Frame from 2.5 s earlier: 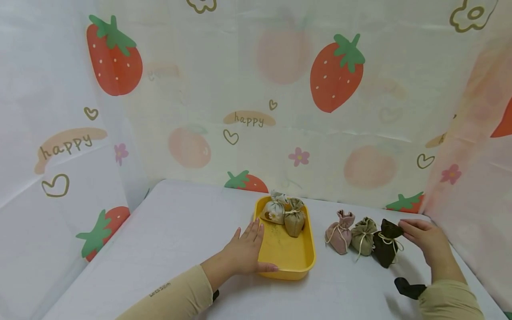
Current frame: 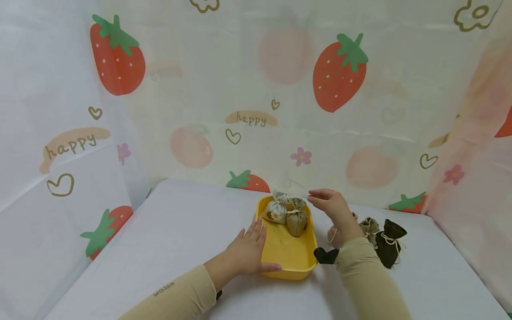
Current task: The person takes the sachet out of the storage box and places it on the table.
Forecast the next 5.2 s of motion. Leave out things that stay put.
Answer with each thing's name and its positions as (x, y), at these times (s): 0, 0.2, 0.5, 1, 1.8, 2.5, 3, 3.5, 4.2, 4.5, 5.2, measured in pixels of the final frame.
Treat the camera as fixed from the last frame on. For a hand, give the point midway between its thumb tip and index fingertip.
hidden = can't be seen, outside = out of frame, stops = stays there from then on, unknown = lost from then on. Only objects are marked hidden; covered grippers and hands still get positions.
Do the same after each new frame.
khaki drawstring sachet: (296, 220) (296, 220) (296, 220) (296, 220) (296, 217) (303, 210) (311, 212) (324, 219) (338, 239) (339, 246) (340, 256)
right hand: (302, 193) (298, 193) (296, 196) (294, 200) (297, 197) (304, 192) (311, 191) (323, 198) (337, 216) (338, 224) (338, 231)

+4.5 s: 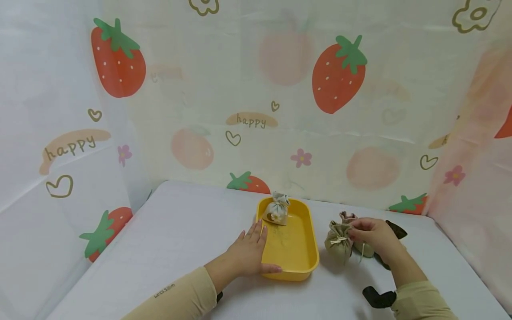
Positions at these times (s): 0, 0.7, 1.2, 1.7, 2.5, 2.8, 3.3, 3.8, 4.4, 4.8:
khaki drawstring sachet: (338, 247) (339, 257) (338, 259) (338, 249) stops
right hand: (338, 225) (338, 233) (338, 232) (342, 227) (320, 207) (311, 200) (294, 193) (286, 190) (282, 192) (279, 197)

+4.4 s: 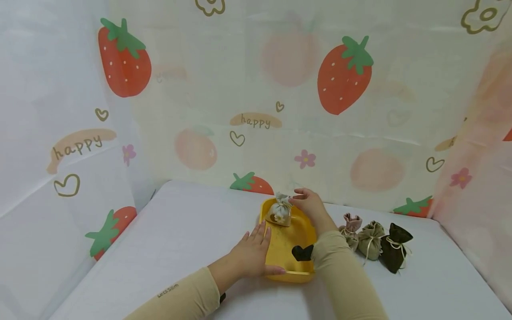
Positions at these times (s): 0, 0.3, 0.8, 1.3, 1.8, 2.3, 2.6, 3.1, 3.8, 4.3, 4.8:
white floral drawstring sachet: (280, 212) (280, 212) (279, 212) (279, 212) (279, 211) (286, 203) (291, 200) (303, 197) (344, 206) (369, 229) (381, 238)
right hand: (285, 192) (282, 197) (283, 198) (283, 198) (282, 196) (289, 187) (294, 183) (307, 179) (348, 185) (373, 206) (387, 217)

